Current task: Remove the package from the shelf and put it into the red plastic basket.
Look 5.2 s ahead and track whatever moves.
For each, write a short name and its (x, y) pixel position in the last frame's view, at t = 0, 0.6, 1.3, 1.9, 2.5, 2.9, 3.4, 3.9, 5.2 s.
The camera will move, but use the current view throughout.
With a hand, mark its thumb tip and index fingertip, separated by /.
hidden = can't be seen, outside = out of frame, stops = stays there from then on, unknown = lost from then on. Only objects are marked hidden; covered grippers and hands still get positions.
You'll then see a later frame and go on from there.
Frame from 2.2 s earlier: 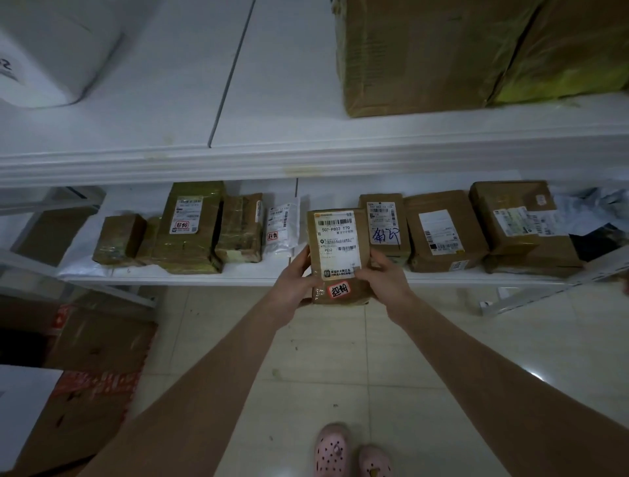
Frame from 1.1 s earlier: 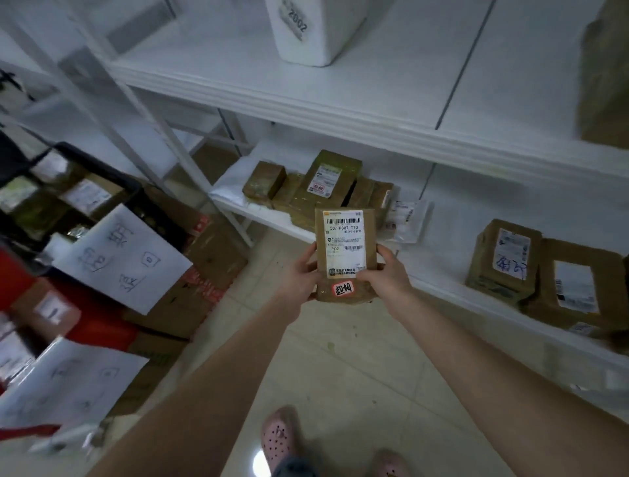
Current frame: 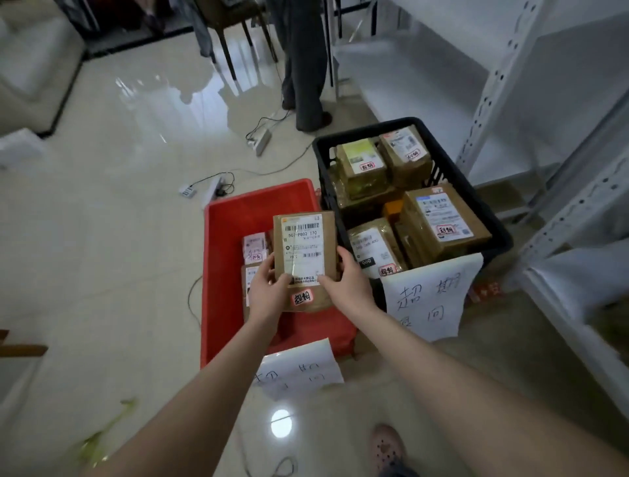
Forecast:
small brown box with white label: (306, 259) (297, 288) (308, 321) (295, 256) (299, 238) stops
left hand: (289, 276)/(280, 250) (277, 294)/(275, 284) (287, 318)/(293, 314) (277, 262)/(280, 253) (286, 254)/(286, 234) (279, 273)/(282, 245) (296, 232)/(309, 197) (491, 322)/(532, 274) outside
right hand: (319, 273)/(336, 242) (300, 287)/(313, 261) (307, 318)/(315, 306) (290, 261)/(303, 245) (304, 254)/(302, 238) (310, 272)/(307, 247) (323, 253)/(327, 221) (550, 362)/(602, 320) outside

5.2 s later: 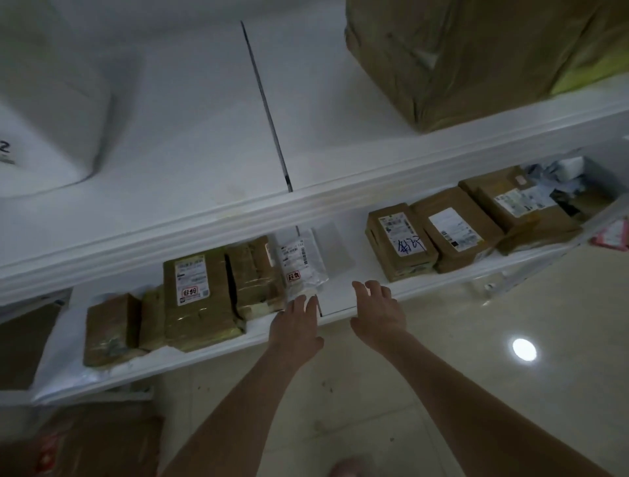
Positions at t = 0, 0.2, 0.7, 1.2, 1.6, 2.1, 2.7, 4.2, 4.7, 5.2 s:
white plastic mailer with label: (301, 263) (301, 263) (301, 264) (321, 278) (296, 323) (220, 423) outside outside outside outside
left hand: (323, 332)/(313, 289) (308, 312)/(301, 277) (292, 307)/(283, 279) (305, 281)/(299, 286) (279, 337)/(277, 336) (188, 471)/(184, 469) outside outside outside outside
right hand: (355, 314)/(356, 278) (338, 301)/(347, 272) (315, 272)/(318, 268) (343, 294)/(340, 292) (316, 320)/(318, 312) (232, 417)/(237, 396) outside outside outside outside

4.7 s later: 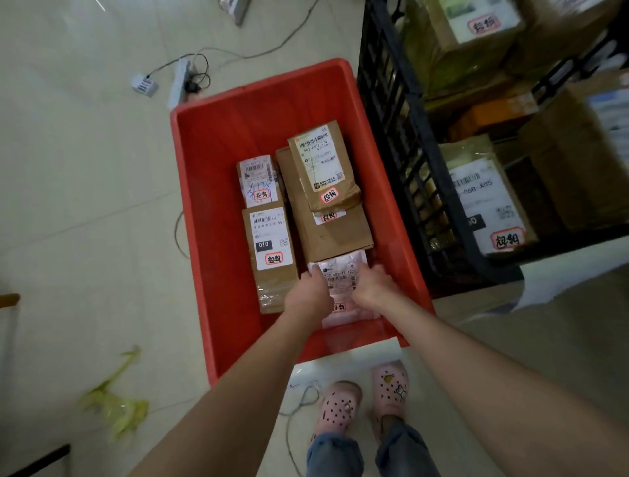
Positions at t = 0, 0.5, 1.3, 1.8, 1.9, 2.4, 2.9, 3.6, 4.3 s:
white plastic mailer with label: (342, 286) (362, 302) (362, 302) hidden hidden hidden hidden hidden hidden
left hand: (323, 296)/(314, 269) (350, 312)/(363, 250) outside outside outside outside outside outside outside
right hand: (355, 289)/(359, 263) (404, 323)/(418, 273) outside outside outside outside outside outside outside

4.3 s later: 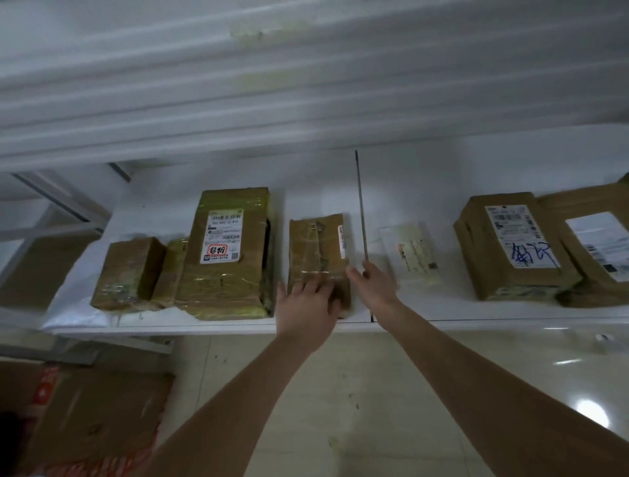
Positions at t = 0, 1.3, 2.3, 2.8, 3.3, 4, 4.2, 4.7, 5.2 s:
taped brown box with 010 label: (318, 261) (373, 269) (379, 274) (385, 325) (388, 320) (379, 304) (370, 313) (220, 448) outside
left hand: (335, 295)/(331, 274) (296, 235)/(331, 252) (391, 315)/(379, 330) (344, 314)/(318, 262) (383, 326)/(351, 259) (349, 324)/(344, 277) (337, 335)/(333, 285) (191, 471)/(182, 400) outside
right hand: (347, 262)/(362, 257) (422, 277)/(416, 263) (389, 316)/(418, 291) (391, 314)/(396, 284) (424, 283)/(416, 280) (412, 318)/(403, 270) (404, 326)/(399, 277) (272, 439)/(270, 356) outside

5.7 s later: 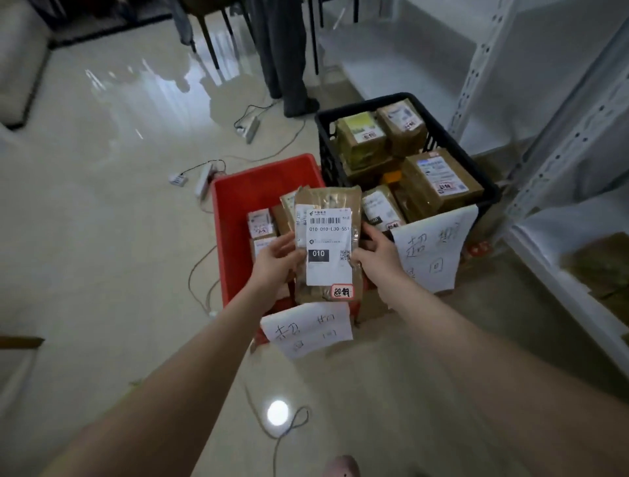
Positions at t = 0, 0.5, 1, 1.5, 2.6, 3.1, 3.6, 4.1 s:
taped brown box with 010 label: (328, 245) (304, 249) (322, 274) stops
large yellow-taped box: (602, 275) (602, 275) (602, 275) (602, 275) (602, 275) (602, 275) (602, 275) outside
left hand: (305, 252)/(301, 234) (291, 255)/(292, 243) (306, 273)/(306, 260) (305, 265)/(292, 242) (535, 371)/(570, 332) outside outside outside
right hand: (350, 254)/(358, 219) (317, 249)/(314, 232) (324, 273)/(340, 259) (310, 262)/(330, 238) (568, 416)/(624, 397) outside outside outside

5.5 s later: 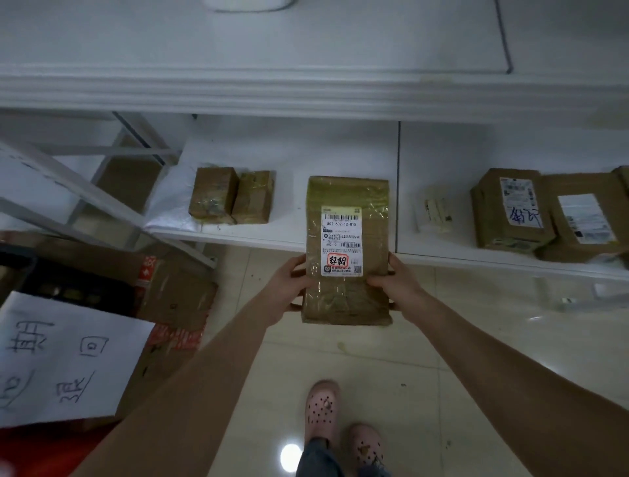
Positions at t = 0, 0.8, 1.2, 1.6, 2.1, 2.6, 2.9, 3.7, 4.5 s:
large yellow-taped box: (347, 250) (162, 296) outside outside outside outside outside outside hidden
left hand: (322, 282)/(314, 260) (105, 367)/(86, 338) outside outside outside outside outside (15, 472)/outside (237, 259)/(219, 220)
right hand: (364, 279)/(373, 252) (163, 334)/(192, 267) outside outside outside outside outside (21, 471)/(21, 400) (263, 252)/(271, 218)

